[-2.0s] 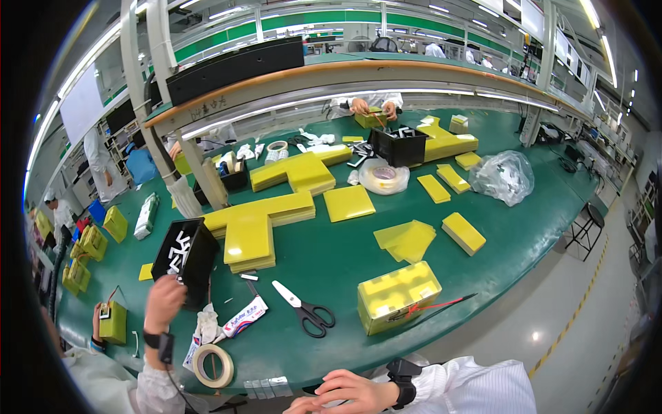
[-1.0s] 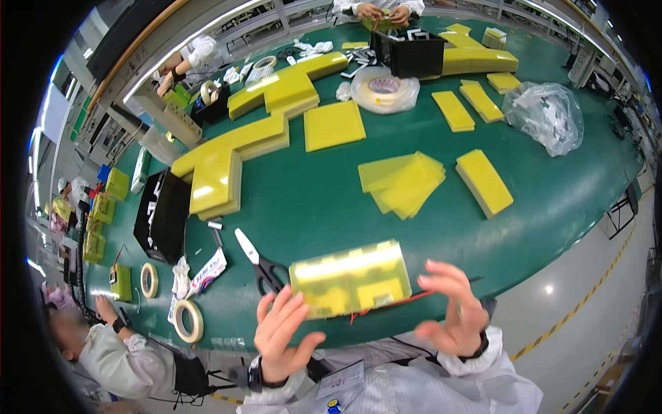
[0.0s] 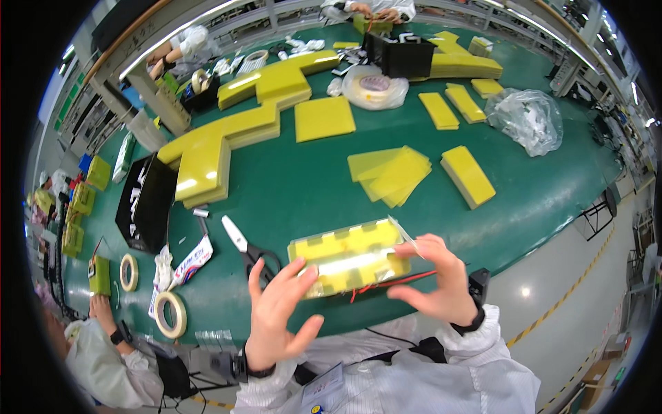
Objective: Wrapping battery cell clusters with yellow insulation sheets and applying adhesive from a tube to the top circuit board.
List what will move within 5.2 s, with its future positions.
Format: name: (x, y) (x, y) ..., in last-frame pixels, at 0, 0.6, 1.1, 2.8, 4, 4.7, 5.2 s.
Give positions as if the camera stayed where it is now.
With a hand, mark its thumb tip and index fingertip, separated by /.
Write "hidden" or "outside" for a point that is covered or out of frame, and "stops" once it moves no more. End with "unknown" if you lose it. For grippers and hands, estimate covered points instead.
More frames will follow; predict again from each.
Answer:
yellow-wrapped battery pack with red and black wires: (349, 259) (348, 250) (352, 243) (349, 250) (351, 241) (350, 227) (354, 256)
strip of translucent filament tape: (405, 237) (362, 195) (359, 217) (357, 234) (360, 226) (372, 211) (377, 196)
left hand: (320, 317)/(314, 277) (387, 297)/(378, 267) (365, 303)/(347, 252) (335, 316)/(322, 262) (325, 263)/(331, 241) (328, 273)/(348, 246) (328, 271)/(340, 251)
right hand: (392, 294)/(412, 254) (397, 238)/(381, 191) (385, 241)/(374, 210) (382, 279)/(370, 224) (378, 261)/(375, 218) (388, 217)/(378, 193) (396, 248)/(382, 196)

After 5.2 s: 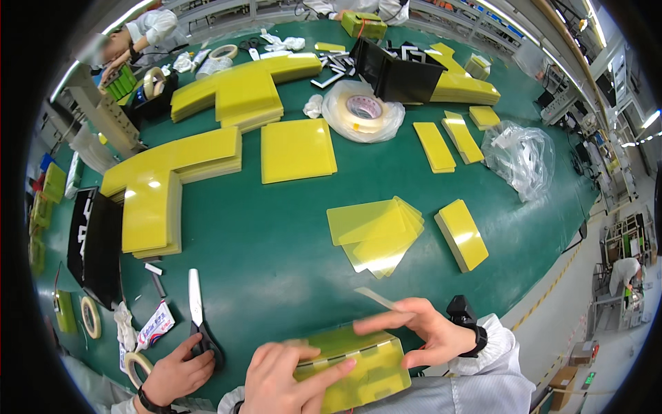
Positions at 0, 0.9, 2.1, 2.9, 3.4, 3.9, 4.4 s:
yellow-wrapped battery pack with red and black wires: (350, 368) (338, 350) (276, 365) stops
strip of translucent filament tape: (376, 298) (413, 294) (293, 354) (321, 329) (317, 330) (318, 321) (316, 367)
left hand: (322, 384)/(334, 364) (360, 390)/(317, 366) (276, 388)/(251, 376) (278, 393)/(267, 389) (308, 374)/(292, 367) (313, 370)/(305, 366) (310, 377)/(295, 368)
right hand: (397, 359)/(384, 302) (401, 367)/(418, 301) (305, 375)/(308, 383) (330, 360)/(335, 357) (327, 359)/(328, 360) (328, 360)/(330, 347) (316, 380)/(325, 385)

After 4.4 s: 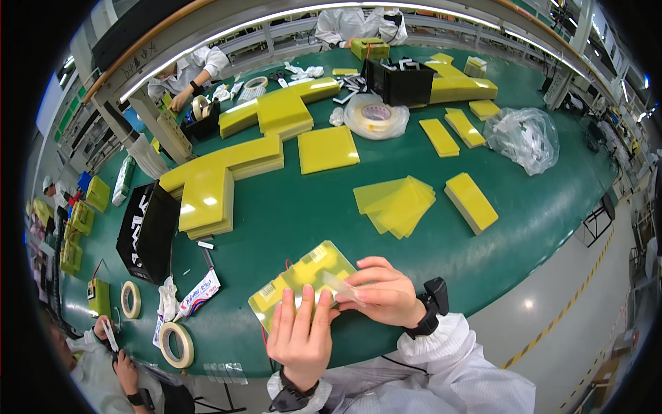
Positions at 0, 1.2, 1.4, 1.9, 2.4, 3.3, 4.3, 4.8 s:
strip of translucent filament tape: (339, 286) (317, 266) (350, 263) (349, 283) (354, 289) (346, 295) (330, 303) (340, 318)
left hand: (335, 309)/(322, 295) (322, 318)/(318, 306) (322, 318)/(317, 307) (319, 315)/(316, 304) (325, 312)/(321, 302) (325, 312)/(321, 300) (318, 315)/(314, 306) (318, 319)/(315, 308)
right hand: (340, 308)/(344, 296) (336, 312)/(335, 272) (347, 306)/(356, 263) (357, 295)/(355, 291) (362, 296)/(358, 293) (346, 290)/(350, 297) (344, 304)/(334, 315) (359, 328)/(347, 322)

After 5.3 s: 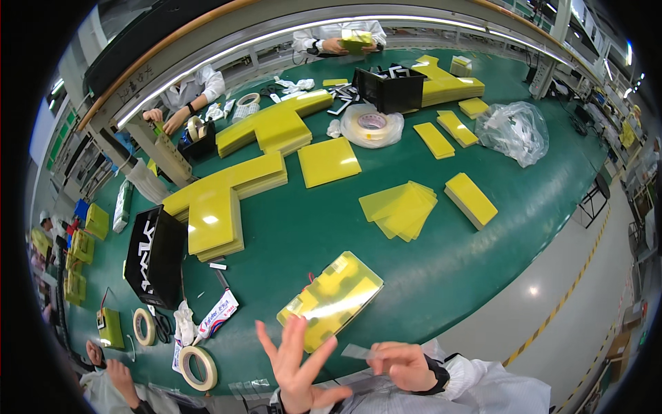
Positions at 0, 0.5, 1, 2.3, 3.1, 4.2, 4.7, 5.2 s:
strip of translucent filament tape: (358, 352) (322, 408) (371, 393) (358, 337) (350, 315) stops
left hand: (352, 361)/(337, 340) (325, 404)/(316, 399) (366, 392)/(364, 394) (352, 329)/(337, 320) (352, 328)/(338, 322) (348, 333)/(335, 324) stops
right hand: (390, 371)/(371, 361) (390, 353)/(388, 325) (393, 386)/(385, 397) (365, 341)/(362, 305) (366, 315)/(354, 319) (360, 321)/(358, 328) (367, 338)/(360, 339) (368, 329)/(365, 318)

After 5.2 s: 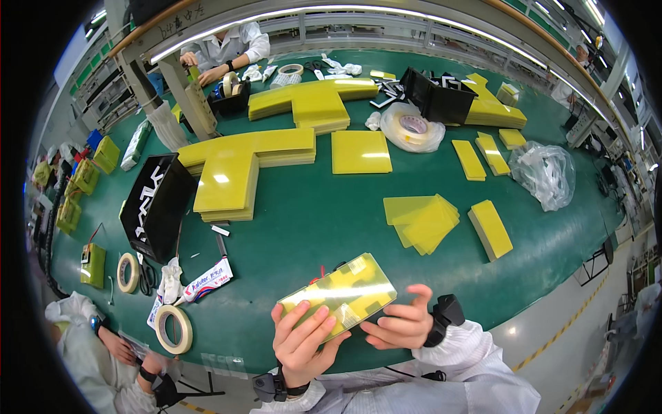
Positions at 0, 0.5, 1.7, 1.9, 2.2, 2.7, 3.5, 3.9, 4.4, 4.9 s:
yellow-wrapped battery pack with red and black wires: (337, 297) (323, 299) (325, 301) (347, 287) (332, 288) stops
strip of translucent filament tape: (346, 316) hidden hidden hidden hidden (363, 325) (359, 327) (357, 322) stops
left hand: (344, 332)/(335, 319) (351, 322)/(337, 310) (356, 326)/(345, 317) (360, 331)/(352, 322) (348, 318)/(333, 305) (347, 328)/(339, 316) (346, 326)/(337, 314) (346, 330)/(333, 309) (340, 329)/(331, 314) (340, 331)/(329, 317)
right hand: (364, 333)/(366, 322) (349, 309)/(341, 300) unknown

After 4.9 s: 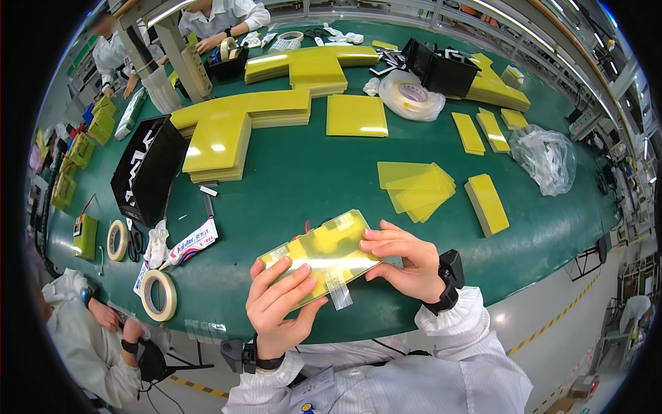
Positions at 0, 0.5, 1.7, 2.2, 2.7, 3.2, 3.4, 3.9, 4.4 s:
left hand: (322, 299)/(311, 283) (316, 297)/(325, 287) (338, 293)/(342, 300) (338, 292)/(340, 302) (334, 295)/(343, 303) (306, 316)/(304, 304) (342, 292)/(341, 255) (347, 283)/(354, 251) (327, 273)/(354, 255)
right hand: (365, 274)/(369, 250) (364, 272)/(368, 266) (366, 269)/(371, 266) (349, 304)/(356, 293) (340, 290)/(334, 292) (339, 291)/(337, 295) (338, 294)/(337, 294) (333, 293)/(336, 293) (331, 294)/(337, 297)

